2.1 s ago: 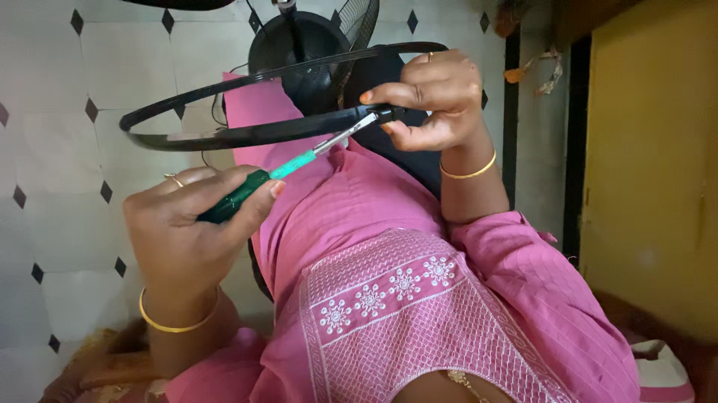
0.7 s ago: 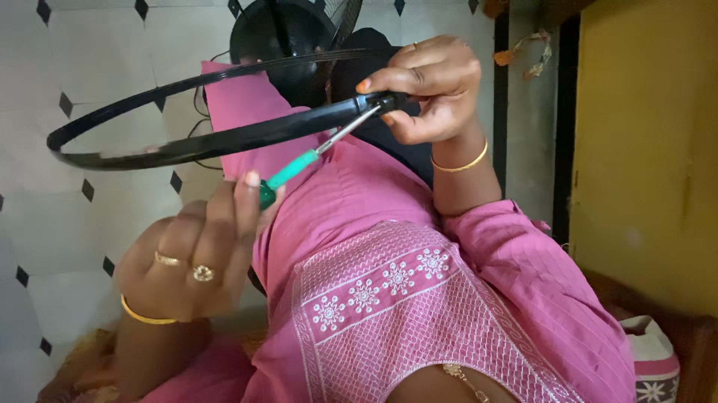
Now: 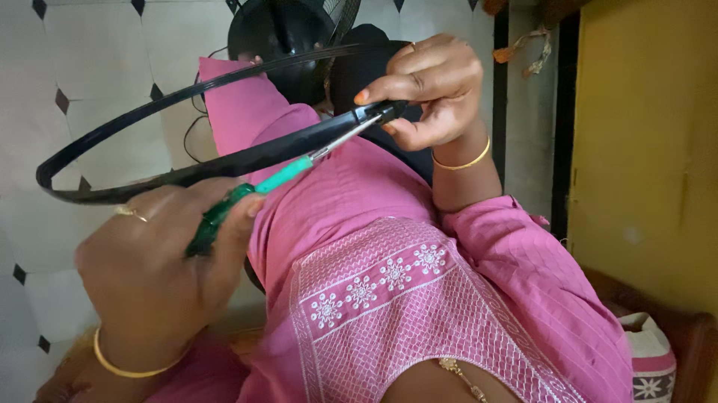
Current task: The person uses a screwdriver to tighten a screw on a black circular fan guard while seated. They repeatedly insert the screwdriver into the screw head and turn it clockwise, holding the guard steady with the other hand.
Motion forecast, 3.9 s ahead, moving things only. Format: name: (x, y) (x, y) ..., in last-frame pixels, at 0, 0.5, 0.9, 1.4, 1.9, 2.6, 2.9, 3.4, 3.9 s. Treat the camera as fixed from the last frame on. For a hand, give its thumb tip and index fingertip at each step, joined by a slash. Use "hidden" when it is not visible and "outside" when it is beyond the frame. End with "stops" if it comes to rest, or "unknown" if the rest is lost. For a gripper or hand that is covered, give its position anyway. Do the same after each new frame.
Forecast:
green-handled screwdriver: (283, 176) (281, 181) (284, 180) (288, 179) (272, 166) (280, 155) (312, 169) (313, 175) (318, 183)
black circular fan guard ring: (260, 154) (265, 152) (268, 152) (272, 152) (277, 145) (299, 102) (276, 137) (281, 145) (283, 146)
left hand: (259, 201)/(227, 182) (267, 203)/(225, 180) (267, 205)/(226, 180) (269, 206)/(228, 181) (261, 188)/(242, 159) (272, 187)/(247, 170) (275, 191)/(264, 163) (268, 200)/(270, 170) (266, 220)/(283, 203)
right hand: (382, 118)/(370, 92) (385, 117)/(372, 90) (388, 116)/(375, 91) (388, 118)/(376, 92) (383, 116)/(372, 93) (370, 106)/(365, 79) (398, 108)/(387, 77) stops

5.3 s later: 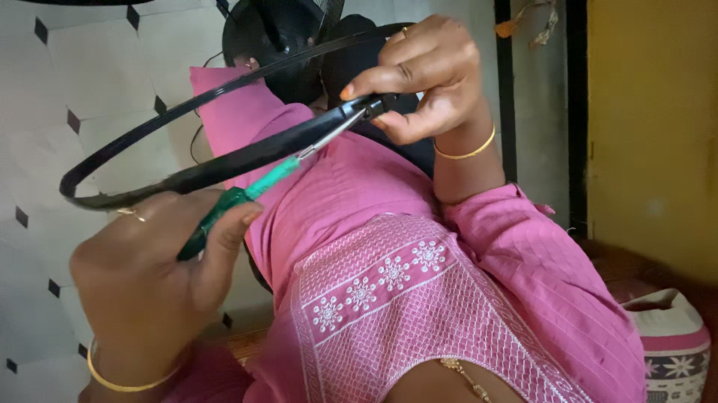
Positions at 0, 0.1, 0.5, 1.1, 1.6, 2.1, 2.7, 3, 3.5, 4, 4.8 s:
green-handled screwdriver: (271, 178) (270, 180) (276, 183) (301, 217) (291, 221) (282, 186) (139, 242) (132, 177) (142, 155) (167, 120) (174, 121)
black circular fan guard ring: (264, 151) (269, 155) (283, 164) (277, 196) (265, 178) (276, 144) (269, 163) (272, 133) (290, 138) (300, 145) (296, 138)
left hand: (261, 210)/(223, 202) (261, 213)/(214, 199) (255, 217)/(214, 192) (229, 280)/(234, 252) (253, 287)/(268, 260) (263, 221)/(236, 196) (148, 212)/(138, 214) (240, 169)/(182, 186) (242, 157)/(197, 178) (251, 166)/(206, 168) (258, 161)/(213, 165)
right hand: (375, 115)/(359, 92) (375, 115)/(359, 92) (382, 125)/(366, 99) (387, 139)/(364, 113) (369, 125)/(354, 104) (375, 112)/(359, 86) (359, 126)/(344, 106) (338, 128)/(321, 102) (338, 134)/(313, 97) (345, 145)/(324, 119) (323, 104)/(313, 93)

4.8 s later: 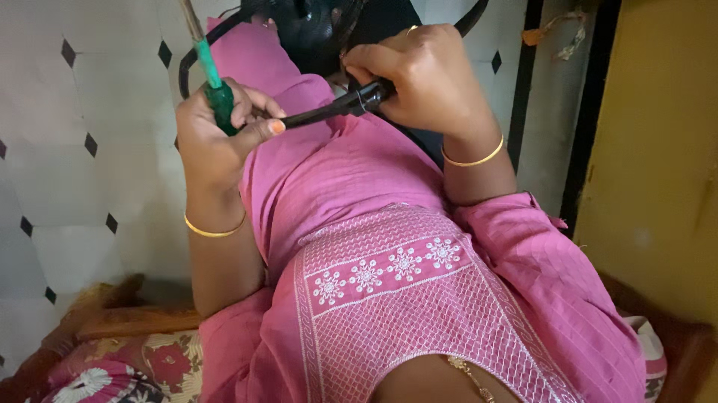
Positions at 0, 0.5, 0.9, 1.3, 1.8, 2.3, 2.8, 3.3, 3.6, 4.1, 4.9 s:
green-handled screwdriver: (209, 67) (148, 161) (155, 134) (207, 109) (260, 117) (285, 123) (292, 142) (311, 145) (310, 144) (315, 150) (341, 207)
black circular fan guard ring: (330, 110) (328, 81) (327, 80) (331, 75) (330, 76) (320, 94) (308, 104) (311, 95) (310, 94) (310, 95) (193, 176)
left hand: (285, 127)/(239, 122) (249, 127)/(213, 142) (182, 148)/(215, 124) (225, 125)/(241, 121) (301, 108)/(264, 77) (287, 106)/(284, 97) (288, 115)/(285, 102) (282, 133)/(290, 92) (274, 126)/(288, 89) (276, 131)/(290, 91) (297, 146)/(306, 138)
right hand: (364, 80)/(359, 66) (367, 46)/(363, 39) (370, 42)/(362, 34) (374, 40)/(366, 32) (360, 60)/(349, 46) (342, 78)/(330, 61) (341, 80)/(331, 61) (346, 70)/(338, 59) (348, 75)/(333, 54) (342, 79)/(332, 57) (301, 111)/(297, 98)

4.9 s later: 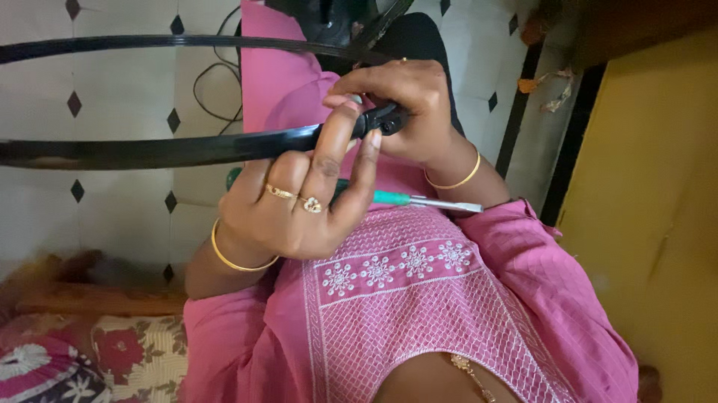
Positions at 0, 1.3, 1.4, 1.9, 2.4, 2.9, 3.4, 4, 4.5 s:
green-handled screwdriver: (379, 197) (366, 183) (360, 179) (362, 170) (128, 148) (305, 128) (360, 121) (386, 166) (385, 158)
black circular fan guard ring: (230, 148) (253, 120) (260, 114) (306, 110) (331, 71) (325, 77) (355, 107) (309, 118) (302, 117)
left hand: (347, 132)/(358, 127) (336, 124)/(366, 113) (336, 123)/(359, 112) (345, 132)/(359, 118) (151, 154)/(163, 112) (303, 154)/(284, 115) (320, 115)/(350, 87) (355, 123)/(370, 118) (344, 119)/(371, 106)
right hand: (339, 105)/(337, 92) (349, 99)/(356, 80) (352, 120)/(357, 83) (375, 132)/(370, 92) (401, 86)/(399, 58) (404, 103)/(405, 65) (379, 138)/(379, 83) (376, 110)/(375, 91) (366, 90)/(378, 84)

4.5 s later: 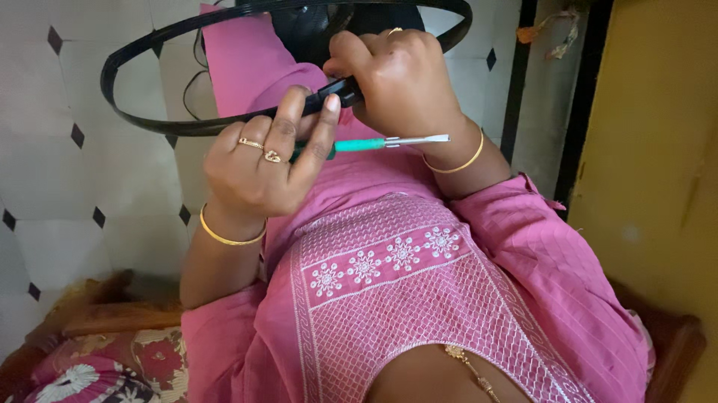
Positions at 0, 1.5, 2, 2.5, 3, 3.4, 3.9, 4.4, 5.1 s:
green-handled screwdriver: (357, 144) (320, 178) (340, 186) (320, 188) (324, 194) (326, 203) (326, 189) (259, 188) (291, 145)
black circular fan guard ring: (269, 114) (364, 87) (353, 117) (332, 124) (274, 109) (273, 118) (312, 110) (282, 103) (274, 88)
left hand: (308, 109)/(332, 92) (345, 120)/(321, 94) (359, 148)/(325, 118) (337, 143)/(308, 122) (323, 123)/(310, 99) (318, 136)/(309, 107) (312, 129)/(295, 118) (273, 131)/(210, 86) (273, 185)/(257, 153)
right hand: (336, 74)/(345, 65) (403, 107)/(389, 38) (363, 118)/(373, 90) (343, 112)/(344, 97) (332, 87)/(331, 88) (339, 126)/(329, 92) (331, 147)/(319, 83) (356, 107)/(358, 58) (376, 87)/(377, 39)

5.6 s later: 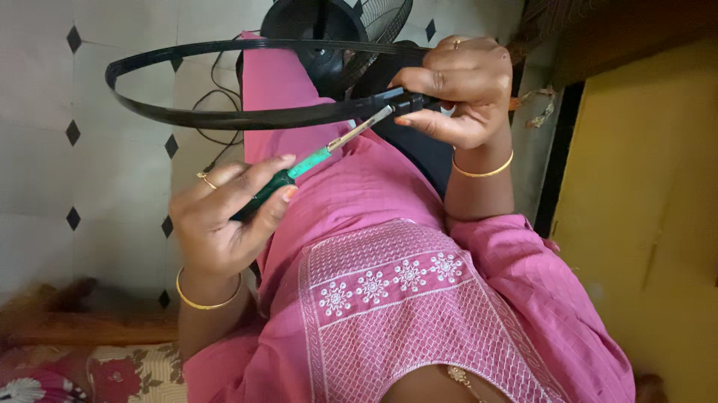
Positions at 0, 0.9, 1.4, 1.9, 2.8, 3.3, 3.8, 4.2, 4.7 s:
green-handled screwdriver: (310, 162) (297, 157) (299, 159) (306, 158) (263, 124) (272, 132) (251, 87) (265, 86) (270, 87)
black circular fan guard ring: (301, 116) (321, 125) (319, 132) (326, 124) (354, 108) (349, 110) (343, 110) (335, 114) (333, 112)
left hand: (296, 187)/(281, 154) (280, 177)/(268, 137) (279, 178)/(269, 145) (270, 170)/(267, 152) (322, 123)/(280, 134) (329, 126)/(282, 129) (326, 108)/(266, 132) (309, 105)/(266, 131) (304, 102)/(271, 131)
right hand: (397, 125)/(402, 83) (403, 130)/(405, 94) (398, 138)/(397, 102) (401, 140)/(406, 99) (386, 144)/(383, 97) (399, 117)/(384, 70) (380, 123)/(378, 59) (359, 125)/(374, 73) (354, 116)/(362, 65)

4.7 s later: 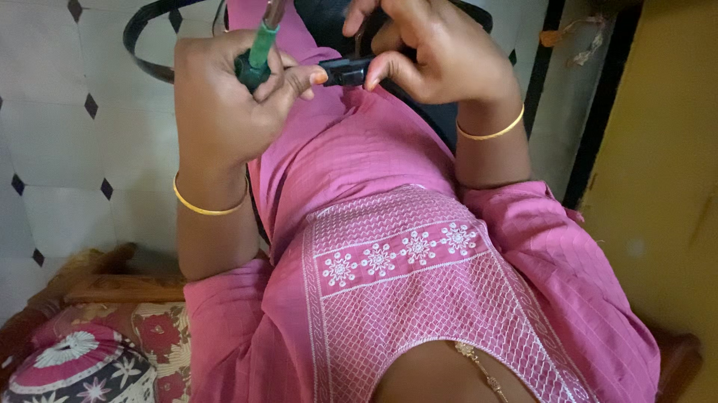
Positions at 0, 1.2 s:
green-handled screwdriver: (263, 45) (324, 144)
black circular fan guard ring: (337, 72) (324, 91)
left hand: (303, 61)/(267, 97) (347, 99)/(298, 120)
right hand: (362, 75)/(369, 13) (348, 85)/(339, 32)

